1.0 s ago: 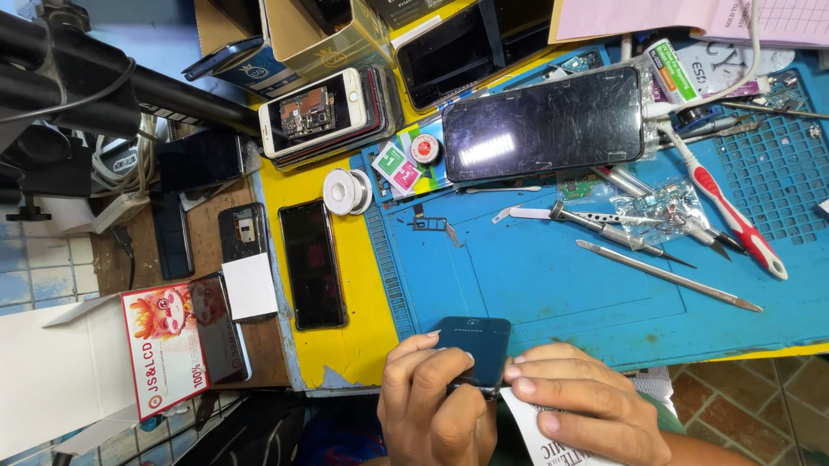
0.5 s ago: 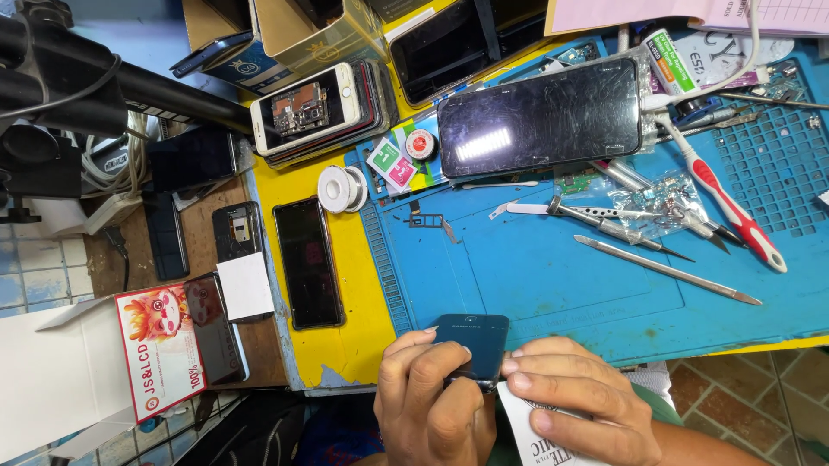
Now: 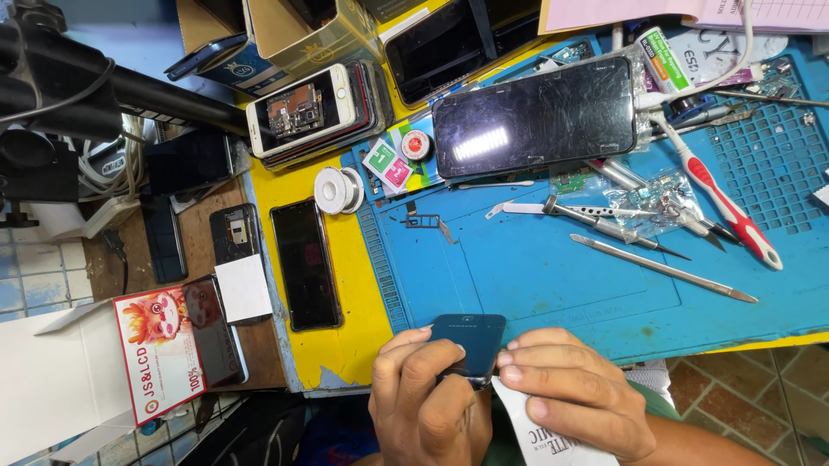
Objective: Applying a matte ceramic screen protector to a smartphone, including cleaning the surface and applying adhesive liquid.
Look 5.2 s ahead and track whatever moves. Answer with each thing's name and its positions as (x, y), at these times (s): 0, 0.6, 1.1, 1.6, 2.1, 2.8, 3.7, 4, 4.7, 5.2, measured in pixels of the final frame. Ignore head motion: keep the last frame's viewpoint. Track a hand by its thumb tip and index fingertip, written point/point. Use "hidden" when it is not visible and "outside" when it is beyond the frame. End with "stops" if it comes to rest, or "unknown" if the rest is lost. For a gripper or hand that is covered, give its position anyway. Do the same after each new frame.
black smartphone: (465, 346) (466, 346) (478, 332) (463, 277) (459, 270) (445, 259) (451, 270) (452, 285) (466, 332) (468, 334)
matte ceramic film sheet: (547, 432) (541, 431) (583, 360) (587, 290) (574, 280) (568, 196) (557, 218) (537, 243) (499, 254) (497, 247)
translucent squeeze bottle: hidden hidden hidden hidden hidden hidden hidden outside (564, 321) (507, 334)
left hand: (465, 360)/(461, 392) (462, 356)/(463, 390) (465, 321)/(460, 339) (452, 273)/(445, 277) (440, 265)/(442, 270) (440, 247)/(436, 220) (443, 256)/(431, 229) (453, 283)/(446, 238) (458, 343)/(471, 295) (467, 349)/(472, 304)
right hand: (560, 446)/(530, 403) (530, 421)/(515, 395) (506, 356)/(516, 340) (501, 278)/(515, 273) (499, 272)/(509, 258) (499, 228)/(525, 215) (529, 260)/(544, 212) outside (571, 344)/(581, 280) (531, 354)/(521, 291)

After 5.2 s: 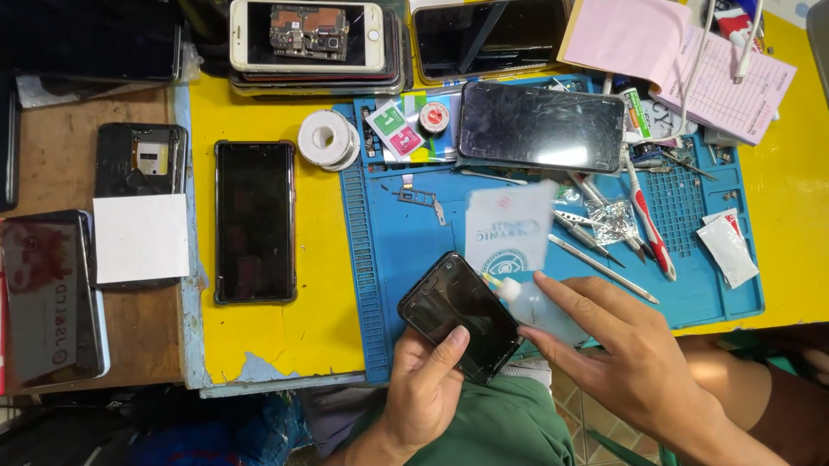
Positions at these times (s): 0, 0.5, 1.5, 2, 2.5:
black smartphone: (462, 317) (459, 317) (412, 284) (432, 295) (472, 295)
matte ceramic film sheet: (508, 233) (509, 236) (456, 198) (535, 245) (594, 288)
translucent squeeze bottle: (541, 308) (533, 308) (777, 226) (782, 201) outside
left hand: (463, 332)/(466, 288) (458, 331)/(464, 290) (405, 290)/(397, 245) (427, 289)/(433, 262) (470, 300)/(472, 280)
right hand: (528, 337)/(536, 274) (527, 339)/(534, 276) (732, 235)/(791, 224) (757, 220)/(783, 210) (543, 297)/(541, 280)

